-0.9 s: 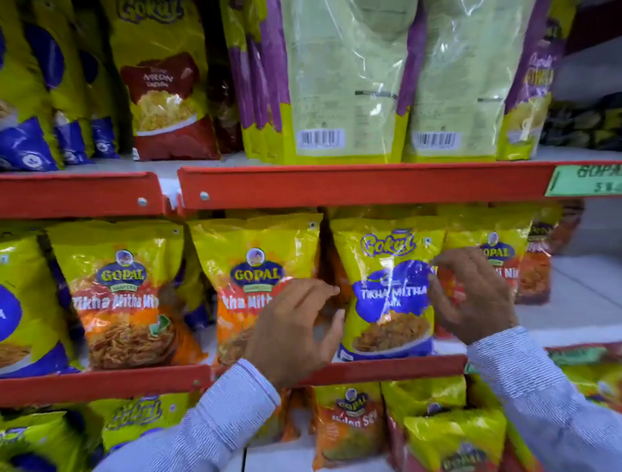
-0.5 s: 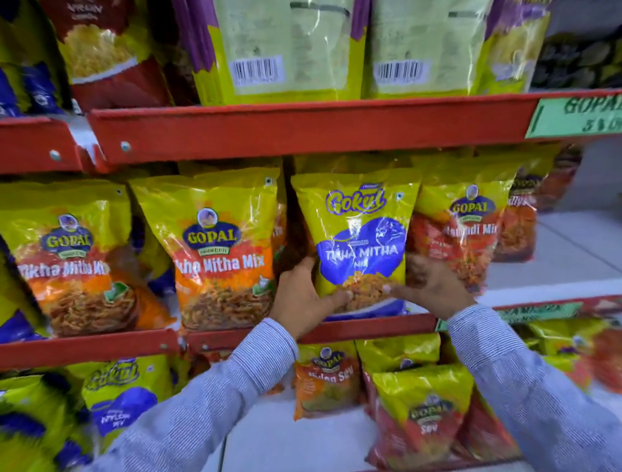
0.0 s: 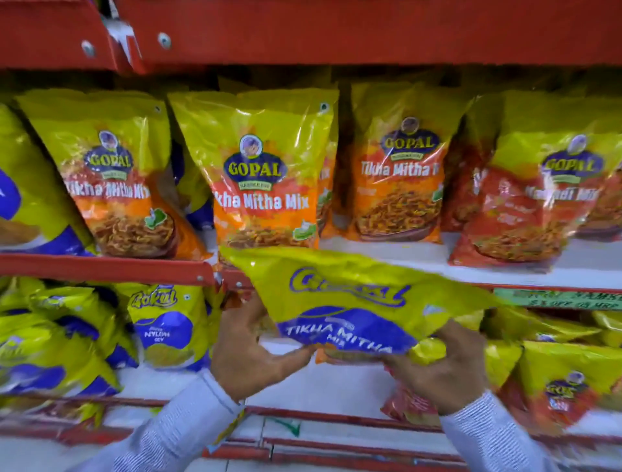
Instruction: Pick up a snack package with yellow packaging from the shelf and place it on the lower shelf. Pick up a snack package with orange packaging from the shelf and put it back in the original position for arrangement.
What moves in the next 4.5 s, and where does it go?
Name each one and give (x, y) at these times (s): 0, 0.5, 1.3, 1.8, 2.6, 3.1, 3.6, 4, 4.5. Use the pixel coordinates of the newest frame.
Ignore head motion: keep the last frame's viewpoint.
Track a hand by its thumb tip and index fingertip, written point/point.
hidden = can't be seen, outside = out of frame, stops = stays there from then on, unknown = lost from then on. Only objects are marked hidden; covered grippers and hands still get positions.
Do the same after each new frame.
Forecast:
yellow and blue Gokul Tikha Mitha Mix packet: (346, 313) (279, 338) (277, 327) stops
orange and yellow Gopal Tikha Mitha Mix packet: (113, 181) (113, 181) (113, 181) (115, 194) (295, 187) (415, 195) (421, 203) (422, 201) (416, 201)
left hand: (318, 343)/(305, 307) (261, 374)/(260, 340) (106, 243)/(84, 210) (115, 250)/(97, 215) (261, 280)/(244, 228) (402, 247)/(374, 221) (375, 132)/(383, 97) (361, 131)/(380, 89) (389, 208)/(392, 181)
right hand: (382, 342)/(402, 336) (306, 373)/(305, 347) (155, 244)/(173, 188) (123, 238)/(153, 202) (311, 265)/(323, 222) (434, 227)/(435, 211) (537, 126)/(543, 107) (536, 117)/(525, 98) (454, 194)/(458, 149)

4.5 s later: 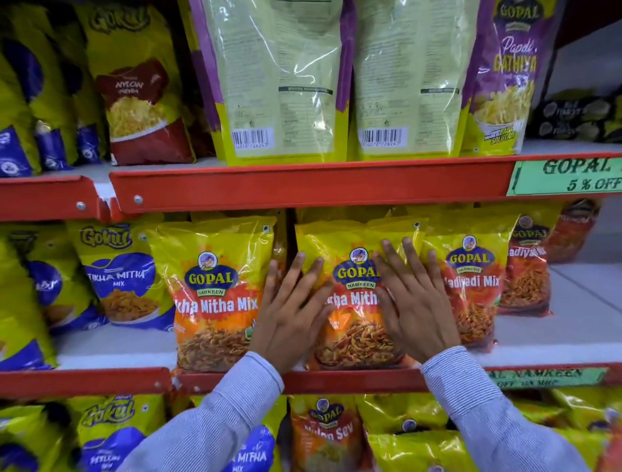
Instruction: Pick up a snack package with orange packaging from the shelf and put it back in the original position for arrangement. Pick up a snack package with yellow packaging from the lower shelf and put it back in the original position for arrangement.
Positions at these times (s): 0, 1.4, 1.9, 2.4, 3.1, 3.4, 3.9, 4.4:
yellow and blue Gokul Tikha Mitha Mix packet: (248, 444) (236, 465) (156, 366) (65, 299) (80, 301) (83, 300) (89, 301) (74, 298)
orange and yellow Gopal Tikha Mitha Mix packet: (356, 295) (373, 294) stops
left hand: (330, 304)/(330, 280) outside/(204, 462) (118, 442)/(120, 386) (44, 350)/(44, 318) (31, 256)/(46, 229) (30, 265)/(43, 244) (72, 301)/(78, 267) (186, 295)/(185, 251)
right hand: (381, 288)/(377, 252) outside/(262, 455) (167, 422)/(208, 365) (74, 332)/(99, 300) (119, 254)/(129, 227) (127, 245)/(140, 235) (112, 300)/(116, 260) (214, 280)/(223, 236)

